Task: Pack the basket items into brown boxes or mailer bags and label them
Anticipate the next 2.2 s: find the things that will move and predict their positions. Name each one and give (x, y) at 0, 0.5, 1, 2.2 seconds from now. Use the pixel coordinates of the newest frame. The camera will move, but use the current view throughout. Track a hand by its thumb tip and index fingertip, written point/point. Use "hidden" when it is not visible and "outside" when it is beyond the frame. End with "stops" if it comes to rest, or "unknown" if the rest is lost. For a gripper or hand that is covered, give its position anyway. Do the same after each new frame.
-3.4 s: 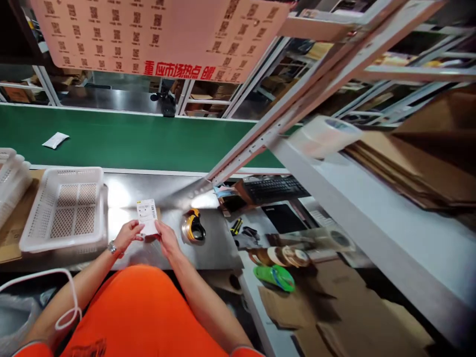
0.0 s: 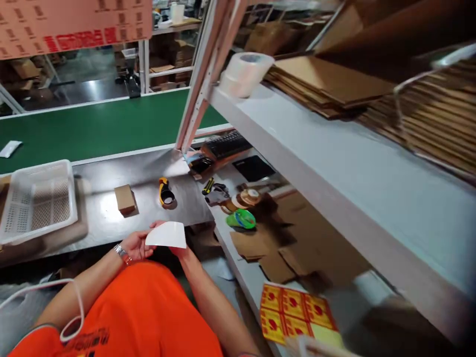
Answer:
white shipping label: (167, 235) (124, 198) (127, 198) (129, 195)
right hand: (162, 224)/(156, 226) (133, 203)/(133, 205) (135, 203)/(141, 203) (124, 200)/(124, 206)

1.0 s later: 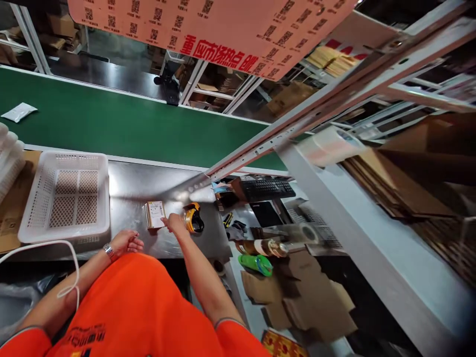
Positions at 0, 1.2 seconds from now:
left hand: (141, 232)/(137, 235) (99, 238)/(97, 241)
right hand: (163, 220)/(168, 222) (156, 216)/(151, 220)

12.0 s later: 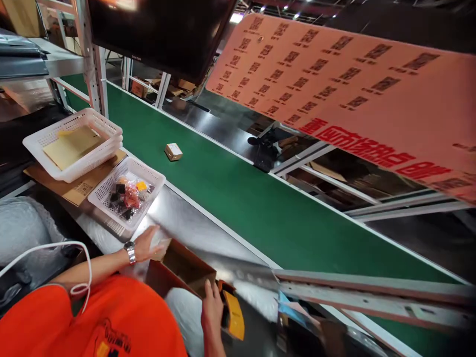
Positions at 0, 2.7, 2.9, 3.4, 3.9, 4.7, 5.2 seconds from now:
larger brown cardboard box: (184, 270) (168, 284) (167, 281) (172, 277) stops
bunch of orange and black packets: (129, 198) (163, 277) (166, 280) (167, 274) stops
bunch of pink and dark packets: hidden (152, 215) (152, 215) (152, 215) (155, 218) (148, 229) (142, 217)
left hand: (158, 244)/(159, 229) (148, 265)/(164, 250) (147, 266)/(164, 252) (155, 242)/(160, 223) (147, 241)/(152, 215) (154, 218)/(150, 216) (142, 207)/(139, 203)

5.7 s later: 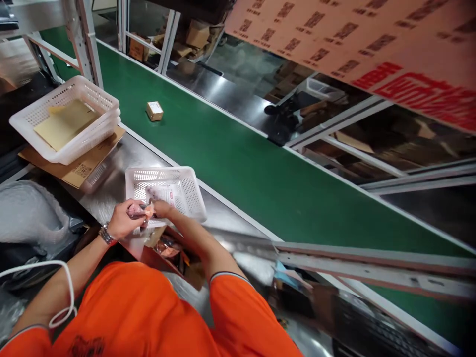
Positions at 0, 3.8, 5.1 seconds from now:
bunch of pink and dark packets: (142, 211) (172, 251) hidden
left hand: (144, 216)/(143, 208) (156, 238)/(166, 220) (165, 253)/(162, 223)
right hand: (151, 210)/(149, 208) (181, 263)/(175, 252) (190, 254)/(189, 238)

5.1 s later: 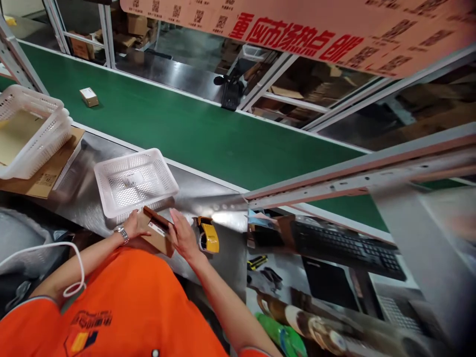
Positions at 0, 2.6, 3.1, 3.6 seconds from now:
larger brown cardboard box: (158, 231) (163, 241) (167, 245) (170, 250)
yellow tape dispenser: (207, 236) (175, 252) (174, 250) (200, 293)
left hand: (150, 235)/(142, 211) (153, 213)/(151, 220) unknown
right hand: (167, 227)/(164, 214) (174, 262)/(178, 247) (174, 261)/(177, 245) (202, 307)/(200, 282)

